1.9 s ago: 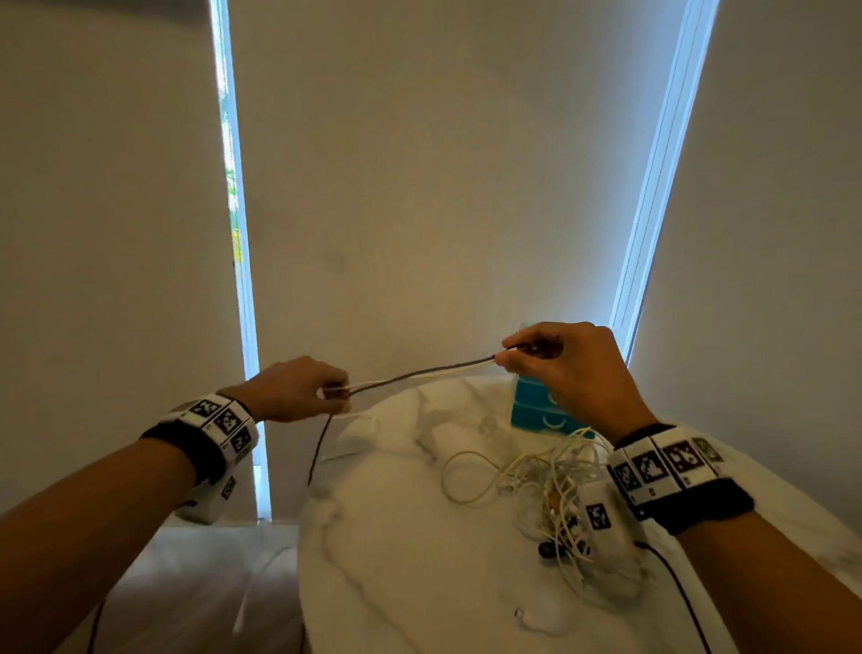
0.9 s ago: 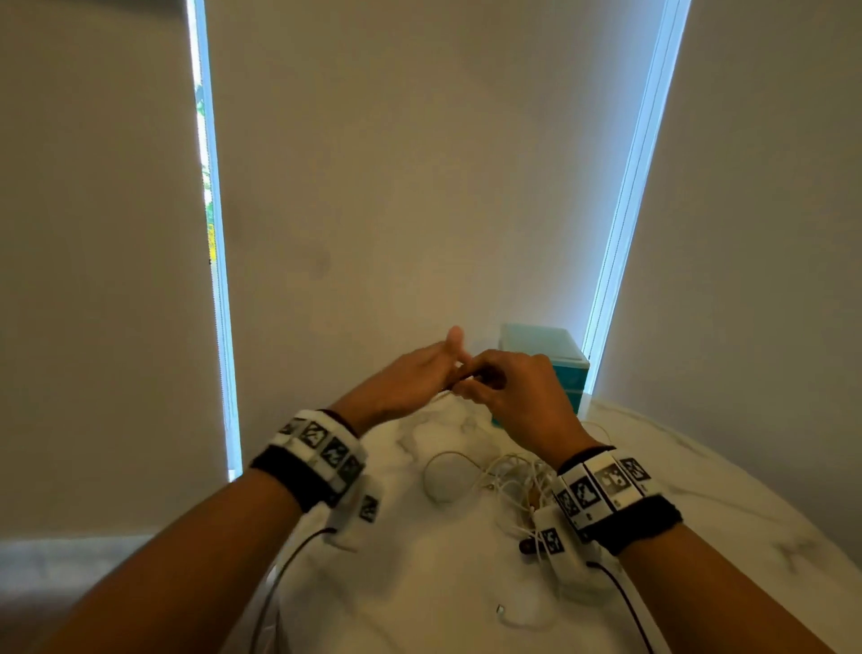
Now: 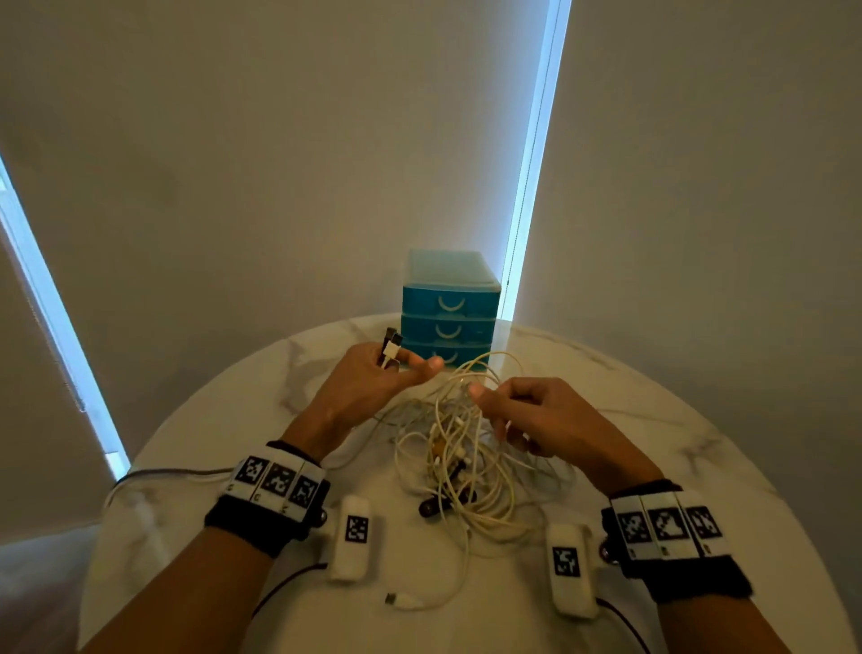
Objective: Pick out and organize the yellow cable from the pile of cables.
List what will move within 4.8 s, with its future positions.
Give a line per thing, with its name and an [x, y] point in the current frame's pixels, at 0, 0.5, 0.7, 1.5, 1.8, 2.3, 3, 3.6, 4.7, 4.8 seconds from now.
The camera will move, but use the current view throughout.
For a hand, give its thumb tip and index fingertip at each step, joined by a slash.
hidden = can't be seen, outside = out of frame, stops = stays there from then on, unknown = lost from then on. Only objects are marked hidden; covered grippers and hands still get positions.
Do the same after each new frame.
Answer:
bunch of black and white cables: [389, 352] [374, 355] [374, 356] [369, 373] [367, 368] [401, 343] [355, 347] [444, 383] [371, 319] [387, 332]
tangled pile of white cables: [469, 458] [466, 460] [459, 475] [461, 441] [465, 460] [477, 465] [484, 458] [491, 465] [477, 428] [479, 429]
yellow cable with black plug: hidden hidden hidden hidden hidden [456, 330] [425, 347] [470, 399] [439, 317] [437, 306]
left hand: [435, 361]/[425, 375] [416, 370]/[404, 384] [411, 352]/[413, 374] [401, 379]/[375, 402] [402, 384]/[391, 392] [442, 349]/[441, 345] [383, 321]/[369, 335] [444, 416]/[477, 413] [396, 310]/[409, 300] [414, 321]/[429, 307]
right hand: [477, 382]/[491, 419] [486, 353]/[486, 352] [419, 430]/[419, 432] [448, 512]/[422, 484] [465, 399]/[461, 403] [484, 374]/[477, 368] [478, 375]/[478, 365] [531, 343]/[479, 372] [509, 351]/[500, 338] [507, 348]/[500, 337]

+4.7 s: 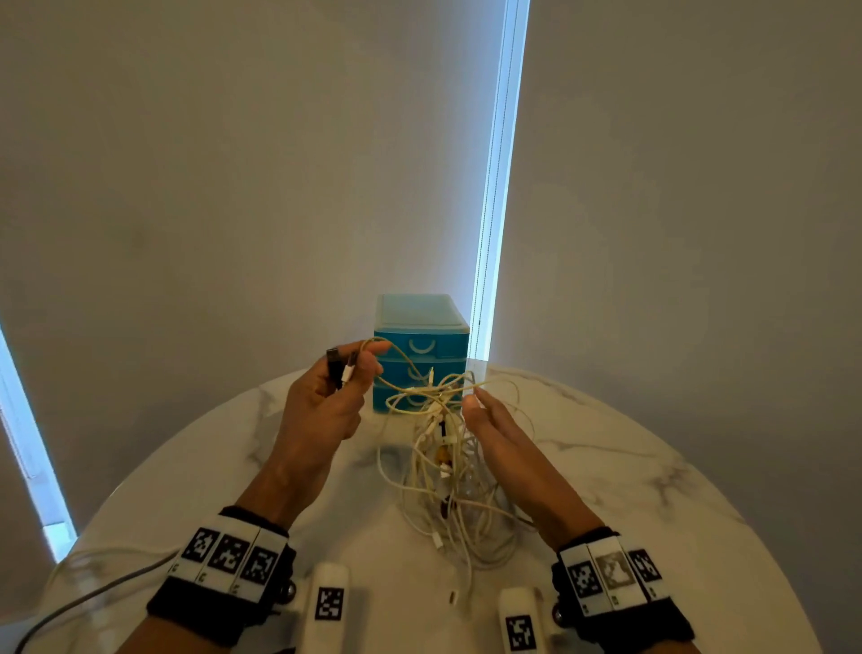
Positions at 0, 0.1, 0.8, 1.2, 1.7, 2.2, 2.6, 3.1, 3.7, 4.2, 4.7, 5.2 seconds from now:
bunch of black and white cables: [339, 367] [355, 379] [422, 464] [375, 392] [360, 384] [331, 359] [397, 404] [379, 397] [354, 370] [376, 454] [377, 401] [397, 416]
tangled pile of white cables: [447, 472] [449, 473] [469, 503] [465, 472] [434, 502] [426, 473] [439, 500] [455, 482] [431, 394] [432, 453] [422, 474] [432, 485]
yellow cable with black plug: [407, 361] [404, 351] [455, 456] [451, 386] [406, 415] [403, 369] [449, 398] [455, 375] [569, 391] [548, 444] [537, 414] [532, 418]
left hand: [364, 357]/[377, 346] [381, 367]/[396, 352] [459, 482]/[469, 478] [407, 371]/[422, 370] [396, 373]/[398, 408] [358, 343]/[379, 341] [435, 404]/[449, 416] [430, 408]/[421, 385] [412, 373]/[392, 361] [408, 515]/[390, 483] [429, 408]/[426, 385] [446, 417]/[447, 408]
right hand: [475, 392]/[468, 379] [473, 389]/[468, 378] [476, 405]/[474, 377] [514, 384]/[531, 351] [421, 434]/[430, 399] [455, 403]/[469, 378] [441, 406]/[449, 394] [489, 369]/[492, 364] [536, 339]/[539, 338] [499, 414]/[499, 414] [481, 377]/[476, 368] [467, 385]/[462, 375]

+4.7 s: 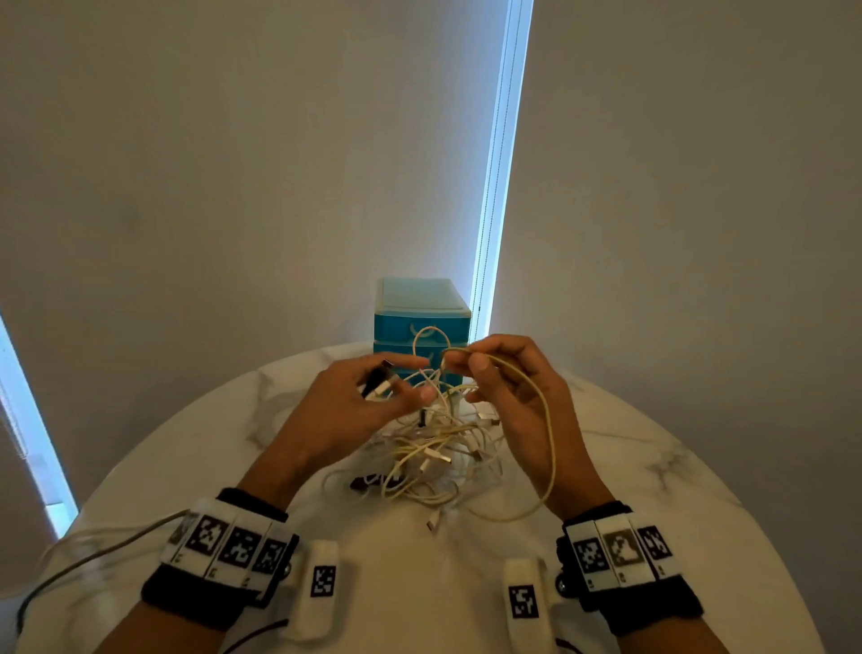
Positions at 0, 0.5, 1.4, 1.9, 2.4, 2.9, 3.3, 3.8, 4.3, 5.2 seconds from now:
bunch of black and white cables: [379, 383] [398, 399] [402, 409] [378, 351] [261, 336] [205, 352] [221, 349] [410, 393] [343, 343] [385, 376]
tangled pile of white cables: [424, 456] [433, 469] [450, 496] stops
yellow cable with black plug: [541, 398] [535, 402] [446, 439] [432, 441] [403, 425] [336, 480] [403, 348] [472, 374] [427, 290] [530, 352]
left hand: [431, 390]/[428, 368] [448, 400]/[449, 391] [452, 440]/[462, 403] [409, 348]/[405, 348] [291, 317]/[288, 324] [230, 327]/[230, 335] [245, 329]/[238, 332] [455, 390]/[457, 409] [377, 323]/[389, 331] [437, 376]/[435, 378]
right hand: [484, 360]/[479, 351] [471, 368]/[465, 358] [502, 367]/[491, 364] [449, 394]/[444, 371] [457, 391]/[408, 440] [436, 479]/[405, 452] [422, 461]/[410, 460] [512, 354]/[491, 347] [435, 434]/[433, 420] [491, 367]/[477, 364]

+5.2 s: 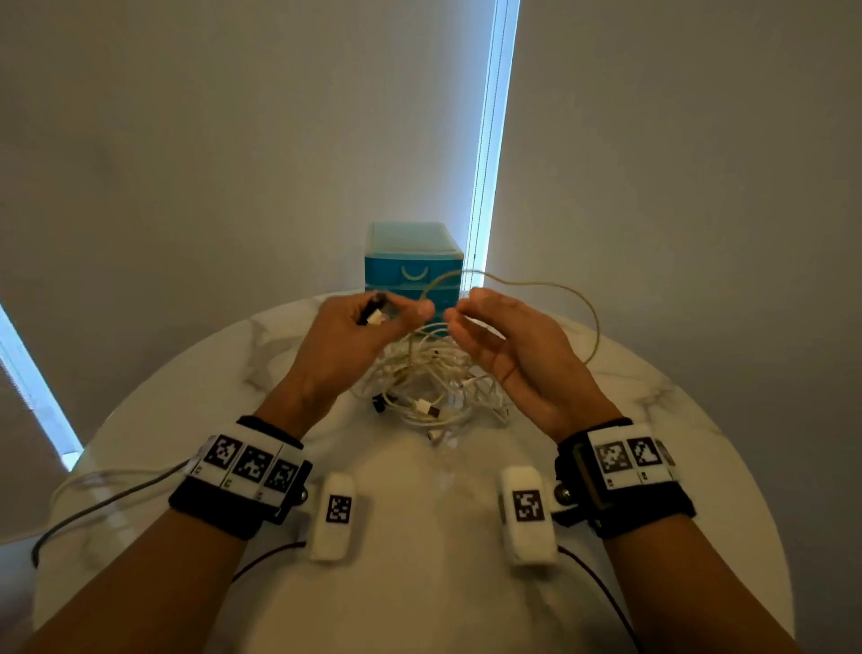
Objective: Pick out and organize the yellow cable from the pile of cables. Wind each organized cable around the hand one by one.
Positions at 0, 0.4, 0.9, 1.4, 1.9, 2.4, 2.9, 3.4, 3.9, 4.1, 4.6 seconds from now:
bunch of black and white cables: [373, 310] [350, 289] [329, 278] [368, 308] [383, 320] [359, 296] [340, 288] [177, 156] [28, 136] outside [47, 176]
yellow cable with black plug: [519, 283] [486, 264] [474, 256] [501, 241] [492, 233] [408, 273] [462, 208] [557, 257] [281, 357] [175, 398] outside
left hand: [425, 308]/[423, 312] [396, 272]/[399, 282] [374, 256]/[379, 261] [420, 304]/[417, 302] [437, 325]/[432, 326] [409, 284]/[409, 283] [382, 269]/[384, 275] [231, 133]/[222, 154] [81, 114]/[94, 187] outside [99, 142]/[112, 212]
right hand: [479, 299]/[466, 298] [412, 376]/[409, 367] [417, 360]/[406, 371] [489, 300]/[489, 283] [473, 296]/[476, 289] [425, 359]/[428, 351] [503, 288]/[505, 282] [633, 232]/[640, 230] [537, 115]/[544, 114] [297, 53]/[308, 50] [283, 275]/[278, 284]

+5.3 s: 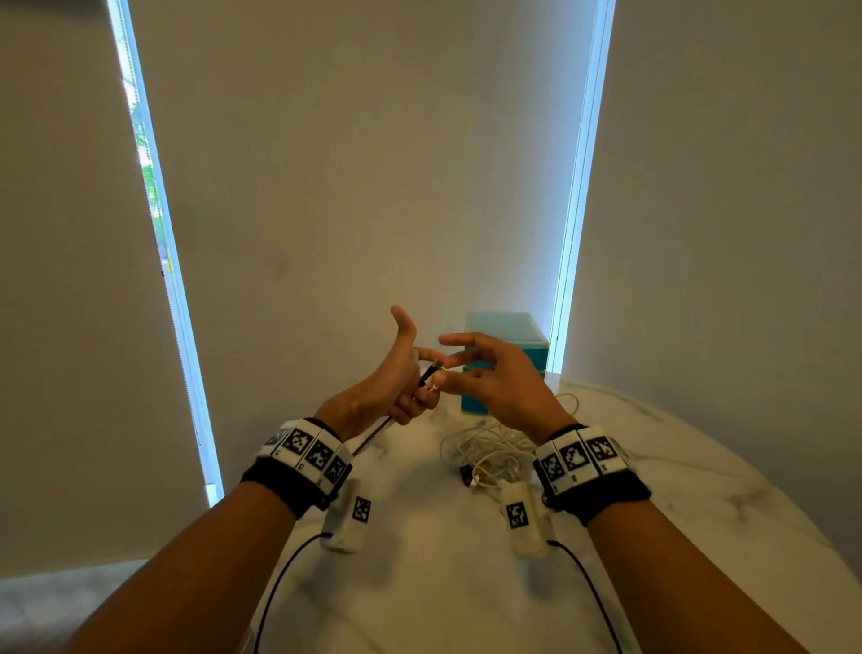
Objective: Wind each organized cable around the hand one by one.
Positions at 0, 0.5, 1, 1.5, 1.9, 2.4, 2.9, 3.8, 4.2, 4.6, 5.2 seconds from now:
bunch of black and white cables: [420, 382] [403, 395] [350, 419] [355, 430] [450, 386] [497, 396] [476, 412] [453, 430] [453, 434] [409, 376] [430, 367]
tangled pile of white cables: [492, 453] [492, 453] [492, 453] [492, 453] [492, 453] [492, 453] [540, 456] [517, 455] [512, 455] [517, 449] [531, 461]
yellow cable with black plug: [377, 426] [355, 435] [392, 399] [361, 420] [308, 434] [354, 437] [349, 435] [326, 443] [327, 440] [334, 435] [349, 432]
cream cable with white plug: hidden hidden hidden hidden hidden hidden hidden hidden [480, 462] [470, 372] [504, 368]
left hand: [400, 311]/[454, 365] [403, 312]/[434, 349] [262, 489]/[243, 492] [229, 441]/[257, 425] [444, 334]/[475, 384] [527, 389]/[522, 403] [507, 429]/[503, 421] [472, 439]/[442, 458] [472, 454]/[442, 458] [440, 372]/[441, 378] [461, 365]/[467, 361]
right hand: [435, 374]/[440, 345] [422, 382]/[432, 370] [454, 350]/[464, 339] [448, 367]/[458, 358] [459, 380]/[467, 368] [538, 421]/[542, 418] [553, 427]/[555, 420] [523, 479]/[521, 470] [523, 474]/[520, 465] [528, 477]/[524, 467] [543, 411]/[540, 386]

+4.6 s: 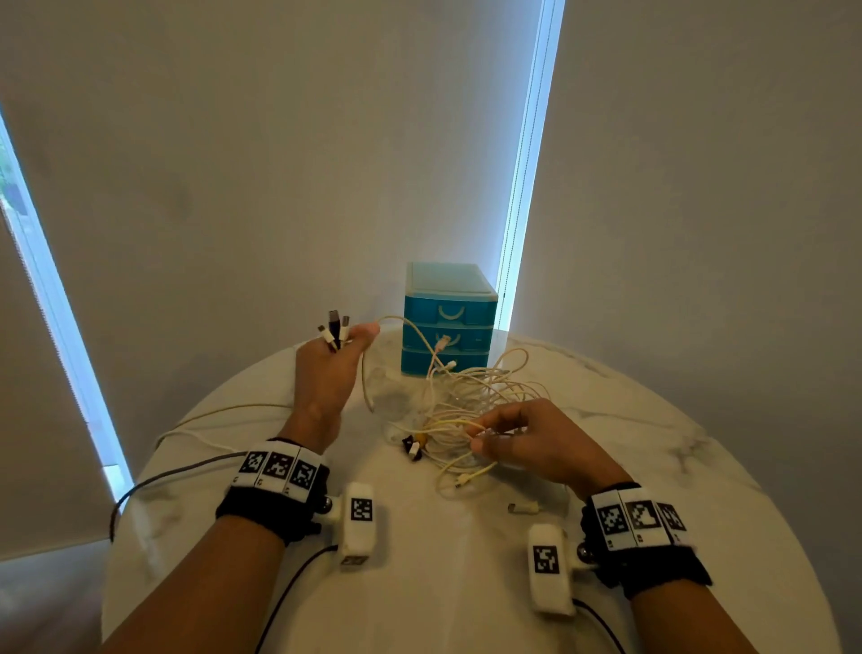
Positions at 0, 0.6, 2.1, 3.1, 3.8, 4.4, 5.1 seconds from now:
bunch of black and white cables: [334, 332] [357, 319] [407, 354] [426, 395] [422, 402] [440, 379] [381, 319]
tangled pile of white cables: [461, 418] [474, 437] [466, 449] [466, 449] [466, 449] [466, 449] [459, 440]
yellow cable with black plug: [236, 406] [249, 403] [238, 420] [241, 428] [239, 434] [242, 428] [238, 417]
cream cable with white plug: [408, 326] [448, 319] [429, 386] [433, 455] [430, 459] [428, 444] [404, 430]
left hand: [372, 326]/[374, 333] [395, 315]/[403, 312] [433, 345]/[444, 361] [457, 443]/[478, 416] [473, 449]/[491, 412] [468, 397]/[457, 418] [435, 333]/[419, 348]
right hand: [473, 443]/[469, 432] [491, 369]/[488, 340] [481, 354]/[481, 333] [444, 399]/[444, 383] [431, 403]/[430, 382] [460, 372]/[465, 355] [466, 401]/[467, 381]

